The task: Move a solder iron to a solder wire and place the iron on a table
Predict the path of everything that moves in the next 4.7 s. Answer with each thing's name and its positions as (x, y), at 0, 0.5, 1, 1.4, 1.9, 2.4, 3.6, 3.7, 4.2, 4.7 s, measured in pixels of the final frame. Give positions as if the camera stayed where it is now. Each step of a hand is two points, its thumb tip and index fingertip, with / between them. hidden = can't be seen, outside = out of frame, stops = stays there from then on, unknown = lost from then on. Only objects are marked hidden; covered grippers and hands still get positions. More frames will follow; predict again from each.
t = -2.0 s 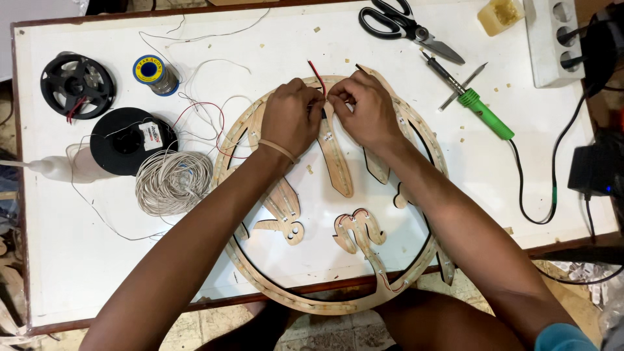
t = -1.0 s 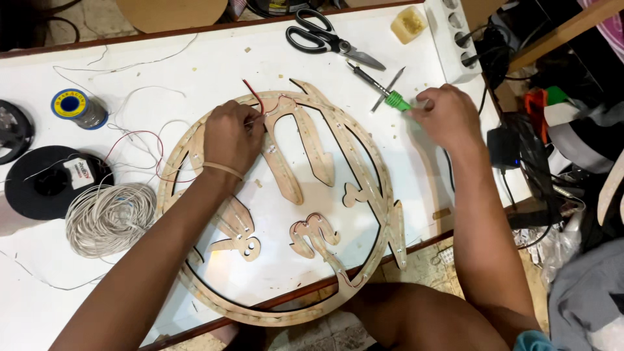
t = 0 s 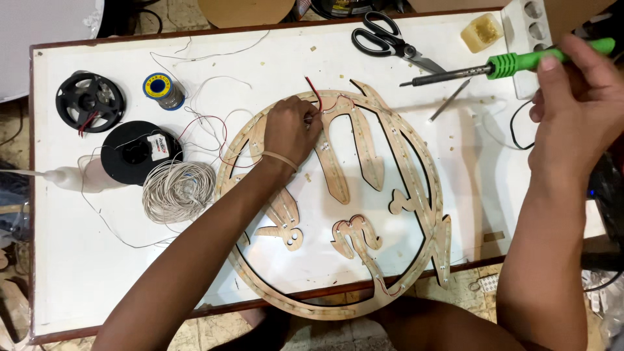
green-handled soldering iron: (505, 65) (495, 79) (435, 124) (396, 135) (381, 140) stops
right hand: (546, 61)/(566, 41) (539, 64)/(566, 51) (458, 125)/(460, 123) (412, 142)/(409, 137) (399, 147)/(396, 139) stops

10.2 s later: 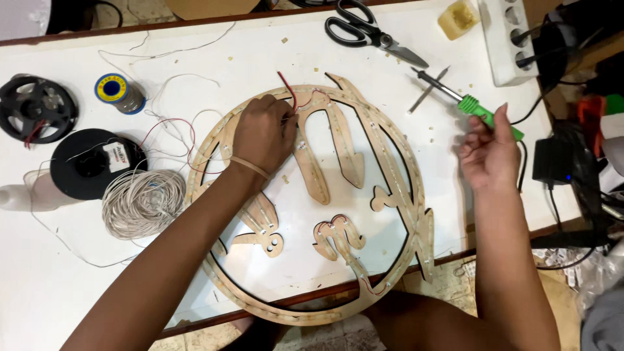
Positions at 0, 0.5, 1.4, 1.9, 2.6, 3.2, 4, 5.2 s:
round wooden cutout frame with LED strips: (305, 204) (305, 204) (305, 204) (305, 204) (307, 207) (306, 206) (282, 196) (272, 195)
left hand: (292, 116)/(290, 118) (287, 119)/(287, 120) (297, 150)/(300, 145) (293, 158)/(300, 152) (291, 159)/(294, 153) (288, 154)/(293, 149) (292, 145)/(297, 141) (298, 150)/(295, 150)
right hand: (502, 104)/(483, 120) (502, 104)/(466, 114) (380, 126)/(384, 127) (316, 143)/(307, 137) (334, 142)/(331, 119) (325, 122)/(343, 86) (344, 133)/(367, 114) (314, 134)/(314, 135)

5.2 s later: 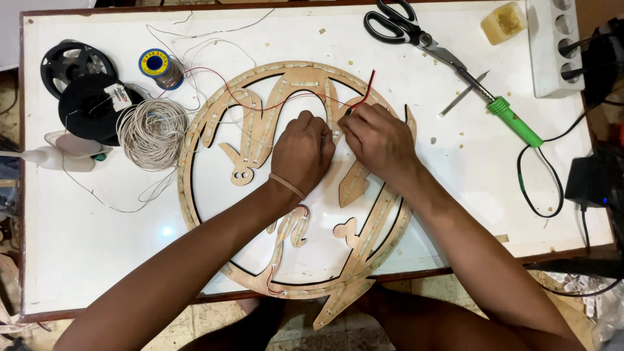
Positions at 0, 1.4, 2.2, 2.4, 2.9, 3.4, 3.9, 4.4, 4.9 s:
right hand: (344, 123)/(344, 124) (341, 127)/(339, 128) (353, 118)/(348, 114) (342, 128)/(337, 126) (338, 132)/(338, 130) (338, 130)/(337, 131) (340, 134)/(346, 140) (340, 133)/(341, 136) (340, 131)/(341, 136)

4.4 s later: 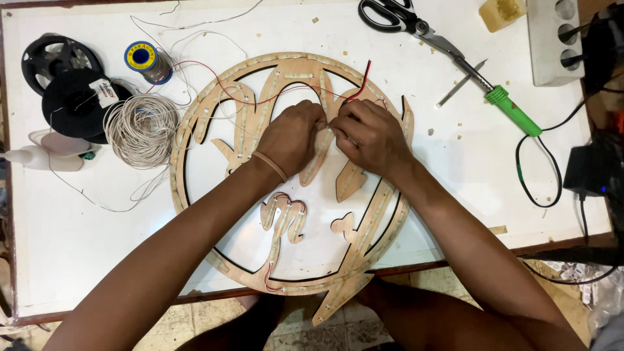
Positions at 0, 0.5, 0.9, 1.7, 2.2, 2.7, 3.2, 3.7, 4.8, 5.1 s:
round wooden cutout frame with LED strips: (291, 174) (291, 174) (291, 174) (291, 174) (291, 174) (292, 177) (311, 195) (307, 168) stops
left hand: (316, 127)/(321, 126) (318, 121)/(317, 123) (317, 123)/(316, 125) (317, 122)/(312, 130) (315, 129)/(317, 128) (319, 127)/(317, 129) (318, 132)/(317, 131) (315, 114)/(315, 114) stops
right hand: (336, 125)/(336, 128) (336, 124)/(336, 128) (337, 124)/(335, 126) (337, 124)/(335, 128) (339, 124)/(337, 124) (380, 134)/(392, 101) (369, 125)/(373, 90) (361, 92)/(372, 72) (332, 107)/(332, 103) (329, 108)/(331, 100)

